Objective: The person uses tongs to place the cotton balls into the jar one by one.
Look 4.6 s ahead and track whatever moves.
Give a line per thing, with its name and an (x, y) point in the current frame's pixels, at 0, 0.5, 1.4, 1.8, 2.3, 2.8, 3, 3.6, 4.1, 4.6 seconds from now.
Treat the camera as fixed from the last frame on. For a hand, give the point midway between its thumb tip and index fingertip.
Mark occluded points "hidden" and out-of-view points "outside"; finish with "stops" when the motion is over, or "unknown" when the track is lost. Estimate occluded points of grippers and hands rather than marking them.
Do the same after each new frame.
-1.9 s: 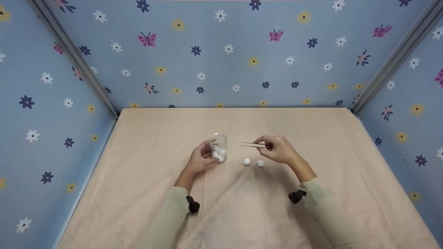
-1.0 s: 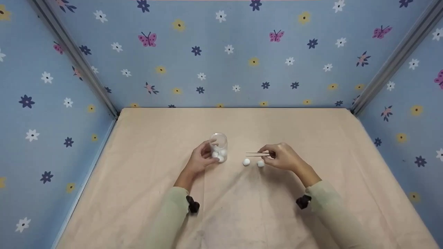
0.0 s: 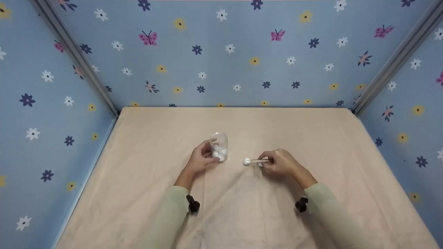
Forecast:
metal tweezers: (260, 160) (260, 160) (261, 159) (262, 156) (263, 151) (263, 148) (262, 146) (261, 141) (260, 139) (257, 136)
white cotton ball: (246, 161) (247, 161) (247, 160) (248, 156) (249, 150) (248, 146) (248, 145) (246, 139) (244, 137) (242, 135)
right hand: (256, 159) (256, 159) (255, 159) (258, 155) (259, 150) (258, 147) (258, 145) (256, 140) (255, 137) (253, 134)

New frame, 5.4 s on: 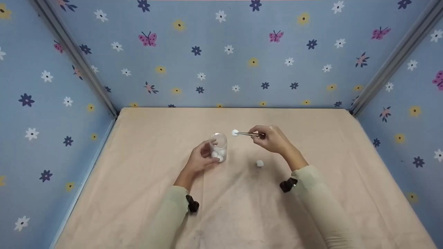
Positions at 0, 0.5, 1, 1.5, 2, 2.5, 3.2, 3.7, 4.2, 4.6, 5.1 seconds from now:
metal tweezers: (251, 134) (245, 133) (238, 134) (233, 133) (233, 135) (233, 135) (237, 136) (242, 137) (247, 138) (252, 140) (257, 146)
white cotton ball: (235, 132) (229, 132) (223, 132) (217, 131) (217, 133) (219, 150) hidden hidden hidden hidden hidden
right hand: (246, 133) (241, 132) (235, 132) (229, 131) (229, 133) (229, 133) (233, 134) (238, 135) (242, 136) (247, 137) (253, 144)

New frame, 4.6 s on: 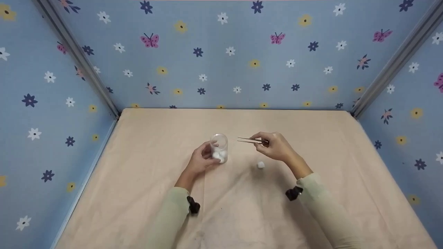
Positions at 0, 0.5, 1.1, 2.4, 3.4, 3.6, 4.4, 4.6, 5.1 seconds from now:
metal tweezers: (253, 141) (258, 147) (264, 152) (276, 161) (274, 165) (274, 166) (274, 165) (274, 164) (274, 159)
right hand: (248, 139) (254, 145) (259, 150) (271, 160) (269, 164) (269, 164) (269, 164) (269, 163) (270, 157)

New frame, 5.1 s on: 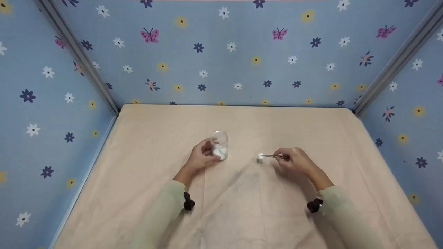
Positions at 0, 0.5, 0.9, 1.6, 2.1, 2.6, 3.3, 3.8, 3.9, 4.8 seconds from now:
metal tweezers: (275, 156) (275, 150) (273, 146) (266, 141) (262, 137) (255, 133) (244, 131) (236, 132) stops
white cotton ball: (260, 156) (261, 148) (259, 145) (252, 140) (246, 135) (239, 131) (227, 130) (220, 131) (220, 131) (219, 148)
right hand: (271, 155) (270, 148) (269, 144) (262, 139) (257, 135) (250, 131) (239, 129) (232, 130) stops

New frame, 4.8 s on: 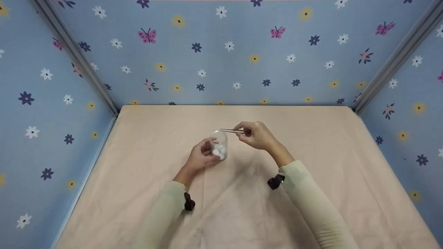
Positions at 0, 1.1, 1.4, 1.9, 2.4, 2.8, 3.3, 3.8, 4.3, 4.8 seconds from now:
metal tweezers: (235, 131) (256, 130) (260, 131) (261, 132) (263, 132) (264, 134) (263, 139) (261, 144) (262, 151) (263, 153)
right hand: (231, 130) (251, 129) (255, 130) (256, 130) (257, 131) (257, 131) (256, 131) (255, 136) (255, 142) (257, 146)

